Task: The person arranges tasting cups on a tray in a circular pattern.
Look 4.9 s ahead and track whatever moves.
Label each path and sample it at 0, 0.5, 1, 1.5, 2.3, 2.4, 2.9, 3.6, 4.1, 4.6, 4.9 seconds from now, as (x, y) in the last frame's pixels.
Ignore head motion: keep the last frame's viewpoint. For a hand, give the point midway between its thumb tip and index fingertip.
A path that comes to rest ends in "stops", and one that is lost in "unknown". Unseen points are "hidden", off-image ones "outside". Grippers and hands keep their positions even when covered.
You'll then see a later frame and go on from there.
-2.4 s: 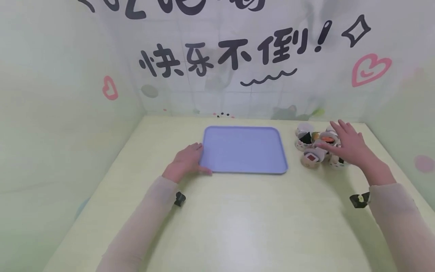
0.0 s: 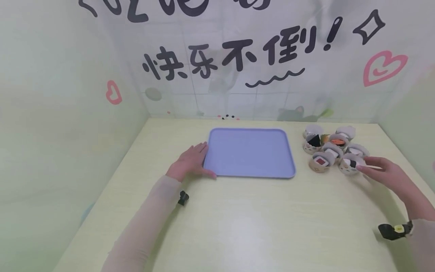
white tasting cup with nori-banded sushi: (351, 165) (351, 165) (351, 165) (353, 165) (358, 158) (358, 156) (348, 150) (335, 148) (326, 147) (319, 145) (314, 143)
right hand: (355, 163) (351, 164) (350, 163) (352, 161) (357, 157) (357, 155) (348, 146) (333, 145) (323, 145) (316, 142) (312, 139)

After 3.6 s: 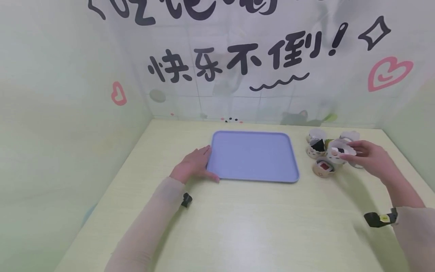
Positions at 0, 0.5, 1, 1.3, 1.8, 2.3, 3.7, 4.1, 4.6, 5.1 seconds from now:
white tasting cup with nori-banded sushi: (339, 153) (331, 152) (323, 149) (319, 147) (310, 143) (301, 140) (270, 137) (262, 135) (257, 134) (257, 133)
right hand: (337, 150) (327, 150) (320, 147) (316, 144) (307, 139) (298, 137) (266, 135) (260, 133) (254, 131) (254, 131)

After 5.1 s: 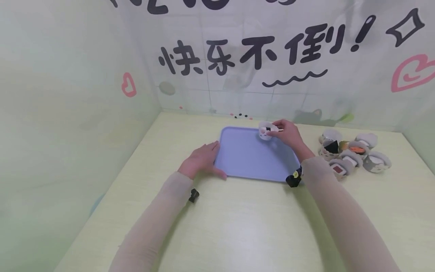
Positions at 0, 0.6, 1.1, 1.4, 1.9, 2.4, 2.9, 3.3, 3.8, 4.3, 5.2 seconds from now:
right hand: (264, 129) (262, 130) (262, 131) (262, 131) (262, 131) (262, 131) (263, 131) (265, 132) (267, 133) (271, 134) (277, 137)

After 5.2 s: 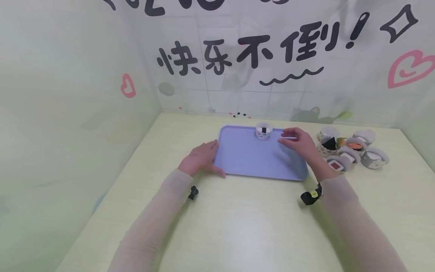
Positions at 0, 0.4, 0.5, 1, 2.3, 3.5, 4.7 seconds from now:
right hand: (275, 135) (277, 138) (278, 139) (282, 140) (307, 147) (337, 156) (344, 168)

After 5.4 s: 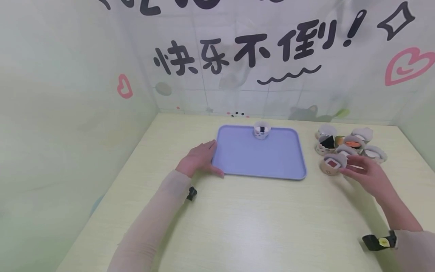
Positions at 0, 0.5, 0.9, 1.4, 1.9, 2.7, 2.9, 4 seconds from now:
beige tasting cup with red-centered sushi: (332, 165) (329, 166) (327, 166) (325, 167) (324, 164) (311, 149) (306, 149) (288, 142)
right hand: (336, 163) (329, 162) (325, 161) (321, 162) (320, 159) (306, 146) (301, 145) (283, 136)

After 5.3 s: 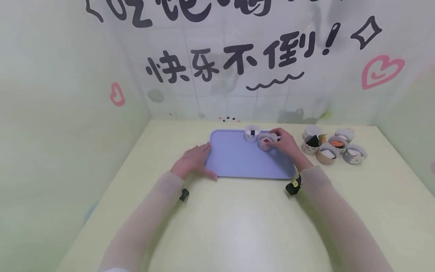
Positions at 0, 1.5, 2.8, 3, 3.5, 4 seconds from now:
right hand: (263, 138) (265, 135) (284, 133) (290, 133) (302, 134) (314, 136)

